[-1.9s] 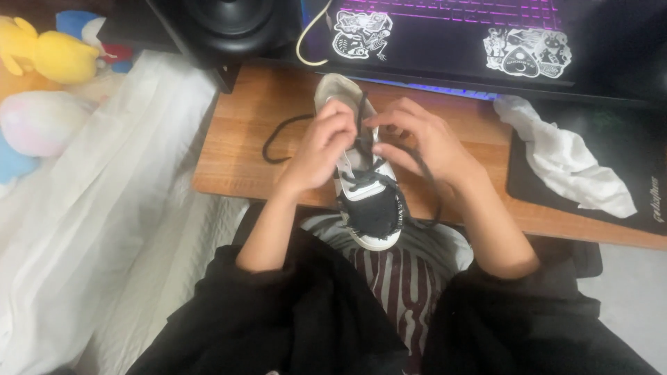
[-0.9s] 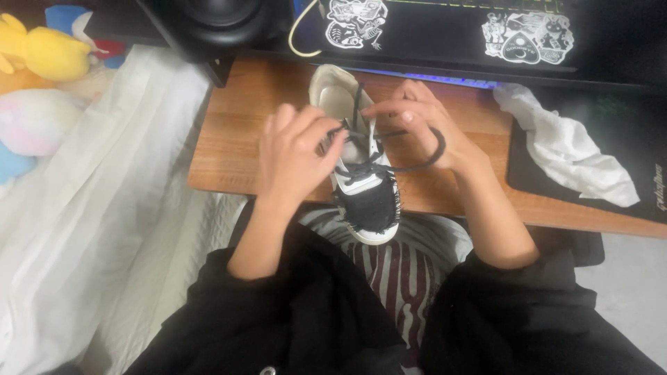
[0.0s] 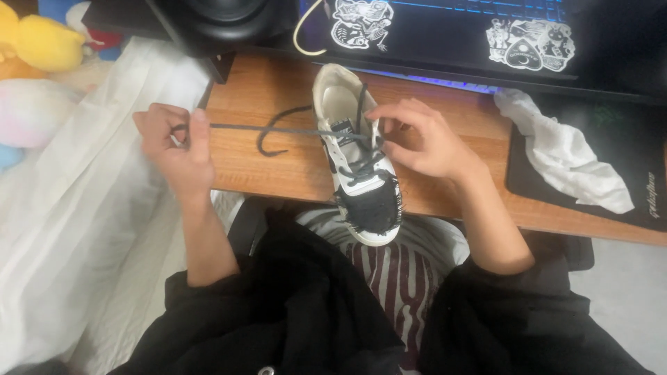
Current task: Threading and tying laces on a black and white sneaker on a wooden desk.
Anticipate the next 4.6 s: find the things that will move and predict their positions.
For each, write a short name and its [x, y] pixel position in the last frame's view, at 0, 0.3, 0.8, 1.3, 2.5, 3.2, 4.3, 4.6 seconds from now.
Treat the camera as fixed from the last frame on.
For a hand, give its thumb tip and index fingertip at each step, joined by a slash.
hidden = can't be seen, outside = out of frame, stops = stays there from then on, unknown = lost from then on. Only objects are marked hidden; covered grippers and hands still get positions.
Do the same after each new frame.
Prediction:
black shoelace: [328, 133] [331, 135] [346, 148] [387, 133] [427, 158] [406, 170] [408, 156] [401, 156]
left hand: [201, 106]/[189, 141] [188, 111]/[186, 141] [312, 155]/[308, 142] [345, 93]/[341, 82] [381, 182]/[377, 179] [335, 162]/[339, 153] [366, 174]/[365, 165] [362, 176]/[366, 165]
right hand: [383, 145]/[368, 117] [386, 146]/[367, 117] [364, 167]/[353, 123] [553, 94]/[542, 113] outside/[619, 46] [581, 129]/[578, 113] [384, 186]/[395, 180] [374, 180]/[389, 182]

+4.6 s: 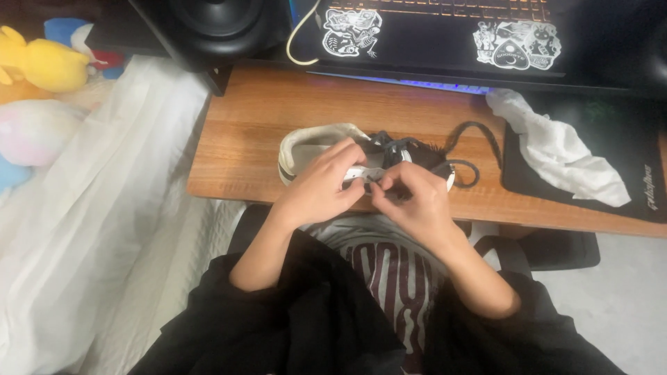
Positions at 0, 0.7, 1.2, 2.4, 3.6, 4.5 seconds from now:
black and white sneaker: [367, 165] [364, 167] [359, 179] [349, 169] stops
black shoelace: [396, 161] [393, 156] [371, 195] [373, 142] [352, 147] [357, 143]
left hand: [359, 182]/[363, 171] [367, 189]/[362, 177] [349, 189]/[344, 180] [322, 149]/[326, 156] [317, 150]/[319, 156] [330, 164]/[324, 156]
right hand: [371, 185]/[386, 187] [371, 219]/[368, 172] [354, 177]/[356, 170] [420, 96]/[421, 98] [355, 123]/[360, 125] [393, 82]/[394, 97]

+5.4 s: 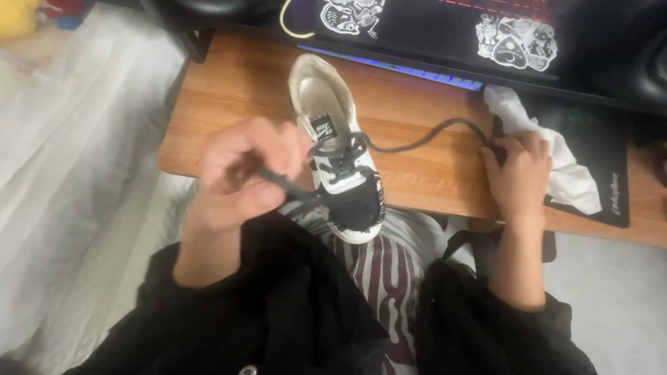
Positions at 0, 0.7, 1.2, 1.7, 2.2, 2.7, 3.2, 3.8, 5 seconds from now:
black shoelace: [349, 156] [418, 194] [390, 204] [347, 151] [407, 154] [354, 168] [357, 171] [384, 152] [370, 148]
left hand: [288, 192]/[282, 184] [398, 223]/[414, 212] [375, 168]/[387, 161] [343, 99]/[340, 112] [398, 179]/[404, 177] [358, 131]/[349, 132] [356, 115]/[332, 128] [349, 110]/[332, 130] [353, 105]/[342, 119]
right hand: [484, 150]/[495, 139] [476, 192]/[484, 178] [492, 94]/[471, 80] [414, 121]/[424, 97] [413, 117]/[403, 121] [389, 148]/[383, 146] [380, 240]/[389, 240] [626, 134]/[581, 106] [371, 126]/[377, 110]

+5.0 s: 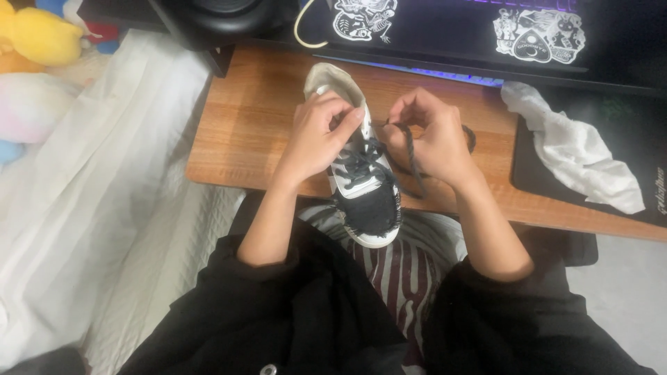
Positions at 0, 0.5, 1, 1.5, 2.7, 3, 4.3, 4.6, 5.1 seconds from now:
black and white sneaker: [356, 159] [356, 159] [356, 160] [354, 159] [352, 158] [352, 158] [352, 159] [352, 158] [379, 155]
black shoelace: [384, 151] [379, 147] [378, 141] [371, 148] [360, 147] [365, 147] [345, 150] [326, 160] [369, 148]
left hand: [366, 109]/[357, 124] [353, 108]/[355, 124] [359, 129]/[358, 125] [299, 96]/[313, 94] [154, 107]/[175, 116] [255, 93]/[244, 87] [336, 107]/[336, 114] [308, 135]/[329, 132] [358, 162]/[357, 143]
right hand: [386, 129]/[392, 113] [379, 128]/[390, 111] [359, 130]/[366, 106] [383, 106]/[356, 103] [463, 139]/[469, 124] [458, 125]/[465, 125] [363, 104]/[355, 103] [410, 132]/[386, 143] [393, 155]/[398, 150]

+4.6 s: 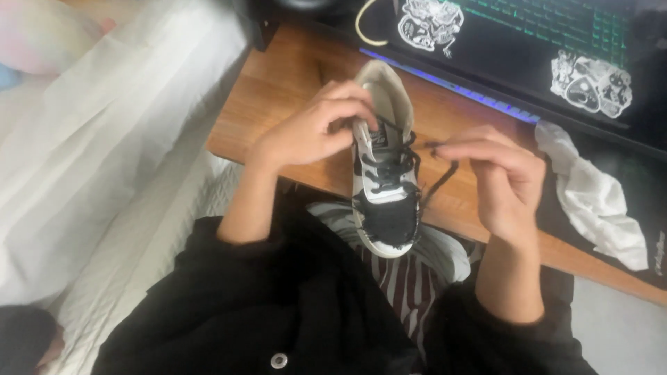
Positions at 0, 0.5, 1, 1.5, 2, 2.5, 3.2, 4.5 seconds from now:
black and white sneaker: [385, 161] [411, 163] [426, 161] [428, 164] [429, 164] [431, 154] [434, 166] [429, 166]
black shoelace: [401, 161] [436, 158] [446, 170] [444, 170] [444, 168] [452, 157] [452, 161] [445, 165]
left hand: [351, 129]/[374, 130] [394, 167]/[398, 147] [403, 162]/[409, 155] [403, 159]/[413, 159] [407, 166]/[410, 160] stops
right hand: [478, 150]/[444, 155] [441, 168]/[447, 164] [417, 190]/[422, 206] [410, 191]/[416, 214] [400, 185]/[409, 207] [405, 182]/[413, 179] [401, 186]/[406, 183] [401, 184]/[407, 187]

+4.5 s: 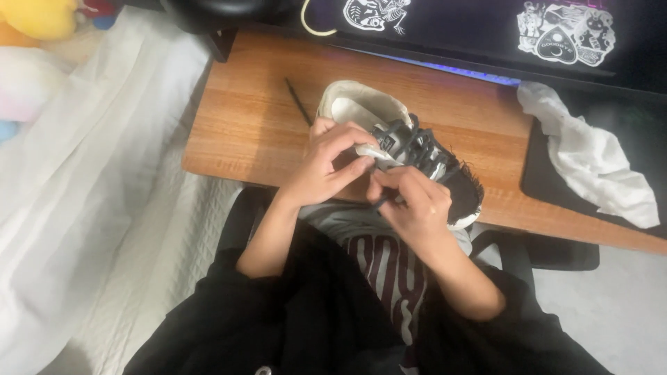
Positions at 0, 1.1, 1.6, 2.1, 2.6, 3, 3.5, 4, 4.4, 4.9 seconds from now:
black and white sneaker: [401, 152] [398, 154] [380, 178] [377, 175] [388, 176] [384, 177] [383, 177] [369, 172] [371, 174] [378, 178]
black shoelace: [412, 151] [405, 144] [375, 174] [380, 165] [399, 167] [388, 159] [383, 161] [367, 159] [368, 155] [371, 154]
left hand: [372, 162]/[379, 149] [378, 169]/[381, 148] [352, 162]/[357, 145] [349, 156]/[349, 143] [354, 152]/[348, 148] [352, 151]/[345, 149] [351, 150]/[347, 149] [339, 155]/[336, 144] stops
right hand: [371, 177]/[376, 180] [402, 190]/[397, 159] [365, 160]/[368, 150] [377, 136]/[386, 134] [437, 130]/[433, 101] [418, 117]/[422, 111] [399, 142]/[378, 123] [392, 149]/[390, 137] [393, 145]/[395, 139] [397, 145]/[402, 139]

